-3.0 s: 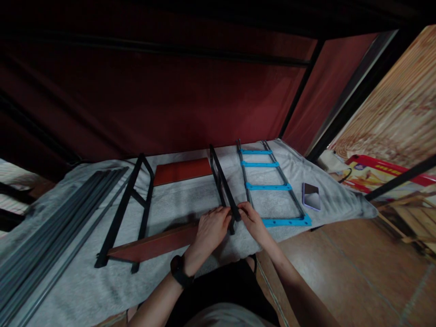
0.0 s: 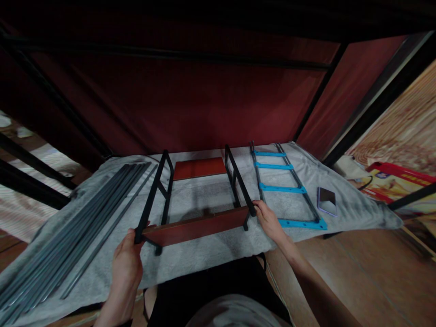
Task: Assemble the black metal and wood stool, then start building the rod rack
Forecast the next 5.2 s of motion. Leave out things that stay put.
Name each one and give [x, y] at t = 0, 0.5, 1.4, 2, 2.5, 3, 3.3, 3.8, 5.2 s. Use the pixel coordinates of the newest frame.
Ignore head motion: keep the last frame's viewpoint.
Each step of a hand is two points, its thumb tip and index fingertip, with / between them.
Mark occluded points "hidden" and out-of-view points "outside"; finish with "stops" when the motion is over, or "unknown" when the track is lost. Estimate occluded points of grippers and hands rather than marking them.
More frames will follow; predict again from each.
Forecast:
left hand: [135, 227]/[144, 229] [135, 229]/[147, 227] [140, 219]/[151, 218] [141, 219]/[152, 219] [141, 218]/[153, 218] [132, 226]/[143, 225] [133, 233]/[137, 243] [138, 235]/[138, 240] [138, 228]/[134, 243]
right hand: [255, 208]/[251, 207] [253, 206]/[255, 215] [253, 208]/[251, 213] [253, 206]/[253, 214] [253, 206]/[253, 213] [255, 210]/[253, 211] [256, 210]/[256, 212] [256, 210]/[258, 214] [255, 209]/[255, 209]

